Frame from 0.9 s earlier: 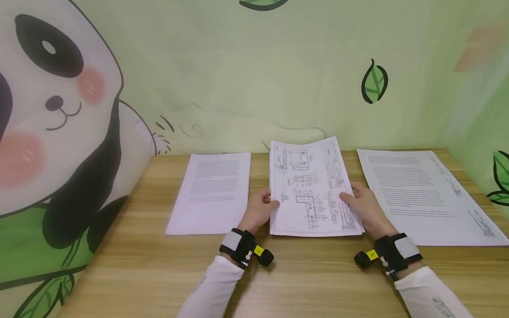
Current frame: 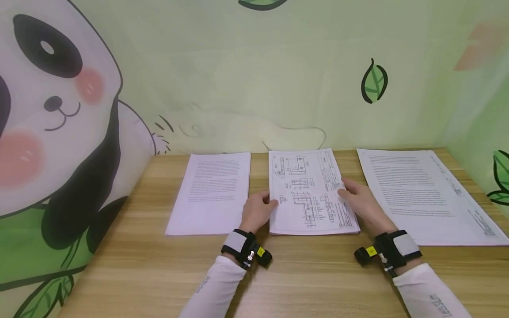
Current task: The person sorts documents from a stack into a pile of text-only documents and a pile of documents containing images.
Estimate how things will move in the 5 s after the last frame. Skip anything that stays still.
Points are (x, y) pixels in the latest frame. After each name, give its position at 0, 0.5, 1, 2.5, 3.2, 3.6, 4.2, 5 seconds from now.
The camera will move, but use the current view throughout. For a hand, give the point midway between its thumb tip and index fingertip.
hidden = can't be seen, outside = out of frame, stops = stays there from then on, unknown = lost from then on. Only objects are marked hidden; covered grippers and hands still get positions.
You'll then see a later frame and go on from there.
text-only sheet: (412, 192) (412, 192) (412, 192) (401, 190) (371, 168) (345, 164) (290, 174) (233, 178)
left hand: (271, 194) (269, 189) (289, 182) (366, 208) (328, 194) (302, 194) (259, 183) (203, 183)
right hand: (331, 182) (353, 173) (406, 171) (424, 181) (396, 167) (360, 164) (309, 171) (256, 180)

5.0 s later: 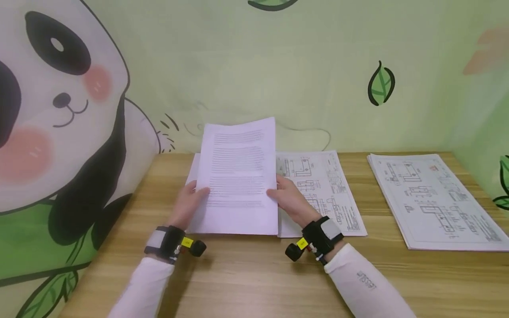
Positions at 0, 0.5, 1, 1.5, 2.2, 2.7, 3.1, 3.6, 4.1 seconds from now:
text-only sheet: (238, 178) (219, 189) stops
left hand: (208, 183) (190, 192) (188, 192) (188, 194) (219, 179) (250, 176) (272, 174) (300, 176) (313, 182)
right hand: (261, 180) (245, 190) (244, 194) (245, 197) (269, 185) (319, 175) (364, 172) (405, 174) (439, 186)

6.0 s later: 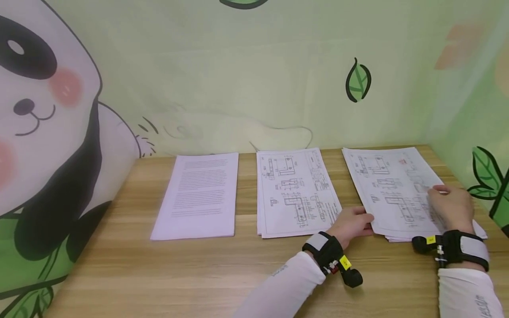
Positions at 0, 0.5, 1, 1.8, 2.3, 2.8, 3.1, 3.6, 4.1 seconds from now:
technical drawing sheet with red stamp: (397, 190) (389, 187) (368, 169) (314, 163) (303, 183) (301, 190) (297, 190) stops
left hand: (363, 208) (353, 204) (329, 193) (277, 185) (267, 196) (266, 202) (263, 201) (257, 197) (263, 186)

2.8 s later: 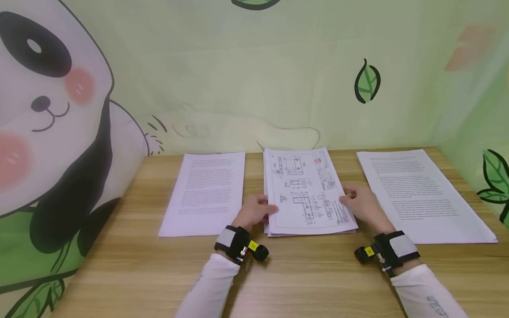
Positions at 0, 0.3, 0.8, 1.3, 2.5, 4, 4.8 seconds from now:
text-only sheet: (414, 192) (414, 192) (414, 192) (414, 192) (410, 192) (405, 193) (402, 194)
left hand: (272, 201) (269, 201) (263, 196) (270, 186) (360, 216) (366, 209) (363, 211)
right hand: (331, 188) (328, 190) (340, 187) (400, 174) (432, 187) (422, 187) (422, 185)

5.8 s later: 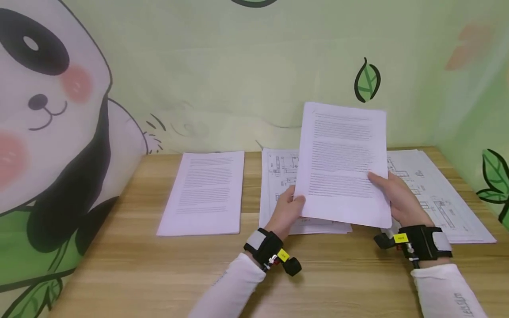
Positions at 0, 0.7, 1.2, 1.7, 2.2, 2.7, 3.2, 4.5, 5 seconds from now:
text-only sheet: (344, 164) (277, 170) (234, 179) (211, 185) (207, 190) stops
technical drawing sheet: (419, 192) (419, 192) (419, 192) (419, 192) (419, 192) (419, 192) (419, 192) (419, 192) (406, 192)
left hand: (299, 187) (241, 185) (201, 188) (180, 192) (177, 194) (175, 195) (177, 195) (262, 173) (299, 179)

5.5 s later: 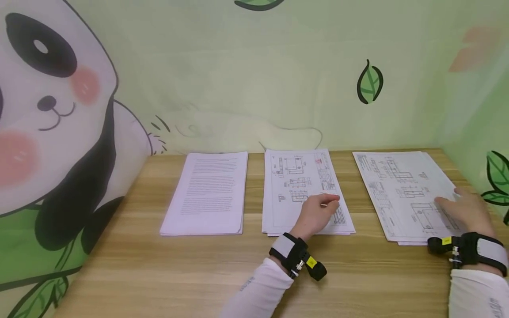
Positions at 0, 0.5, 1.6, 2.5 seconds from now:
technical drawing sheet: (410, 193) (408, 193) (397, 190) (382, 165)
left hand: (330, 197) (365, 215) (367, 208) (336, 193)
right hand: (431, 190) (432, 189) (416, 190) unknown

